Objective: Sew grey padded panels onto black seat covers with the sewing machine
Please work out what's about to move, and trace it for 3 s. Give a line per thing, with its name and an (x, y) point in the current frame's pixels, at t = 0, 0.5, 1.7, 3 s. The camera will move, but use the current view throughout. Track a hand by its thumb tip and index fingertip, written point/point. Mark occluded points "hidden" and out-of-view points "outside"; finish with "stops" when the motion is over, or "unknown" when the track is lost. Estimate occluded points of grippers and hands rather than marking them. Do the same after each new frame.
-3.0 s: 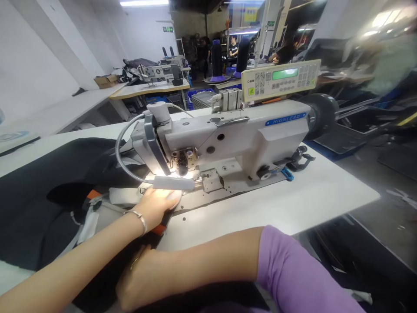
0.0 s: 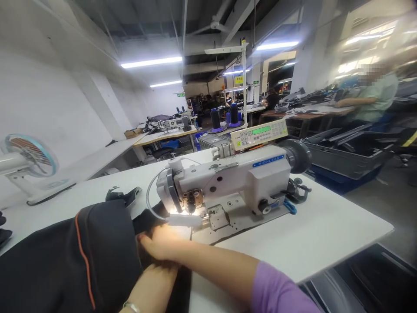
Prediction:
black seat cover with orange piping: (98, 261) (76, 264) (110, 253) (122, 239)
grey padded panel: (179, 232) (159, 240) (173, 242) (173, 236)
left hand: (175, 274)/(181, 261) (149, 266)/(151, 263) (170, 274)/(184, 269) (186, 237)/(190, 237)
right hand: (141, 236)/(151, 235) outside/(158, 284) outside (182, 276)/(181, 273)

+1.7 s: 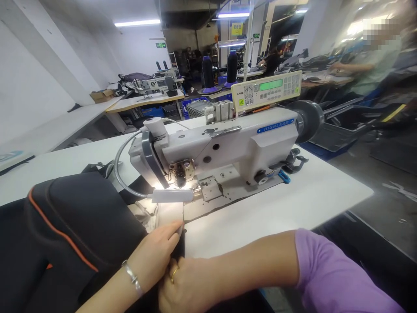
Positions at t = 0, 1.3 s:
black seat cover with orange piping: (81, 235) (95, 219)
left hand: (162, 246)/(178, 239) (178, 210)/(182, 209)
right hand: (165, 298)/(174, 295) (175, 247)/(174, 243)

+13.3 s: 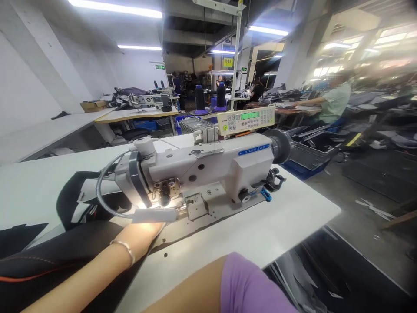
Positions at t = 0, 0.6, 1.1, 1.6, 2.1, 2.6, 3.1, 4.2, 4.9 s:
black seat cover with orange piping: (68, 256) (40, 287) outside outside outside outside outside outside outside
grey padded panel: (140, 224) (142, 228) (143, 231) (133, 227) (130, 227) (130, 223) (137, 223) (145, 226) (141, 225)

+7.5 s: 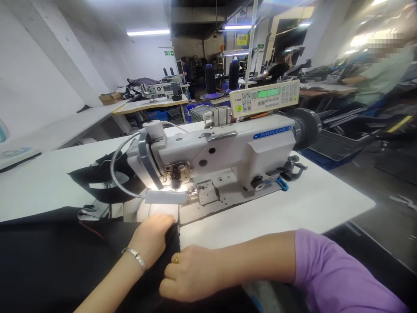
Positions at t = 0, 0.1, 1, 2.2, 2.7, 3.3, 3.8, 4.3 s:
black seat cover with orange piping: (75, 256) (78, 253) (75, 292) (60, 275) (76, 262) (94, 242) (97, 235) (99, 248)
grey padded panel: (156, 212) (156, 211) (144, 213) (156, 220) (156, 219) (152, 214) (151, 212) (154, 217)
left hand: (156, 232)/(172, 225) (156, 228)/(172, 223) (145, 220)/(131, 212) (147, 265)/(168, 246) (151, 255)/(172, 237) (162, 237)/(180, 221) (161, 230)/(164, 234) (167, 234)/(170, 239)
right hand: (169, 285)/(174, 285) (170, 280)/(174, 280) (168, 289)/(167, 281) (174, 270)/(180, 276) (176, 261)/(180, 269) (170, 245)/(179, 246) (169, 248)/(168, 235) (172, 245)/(174, 238)

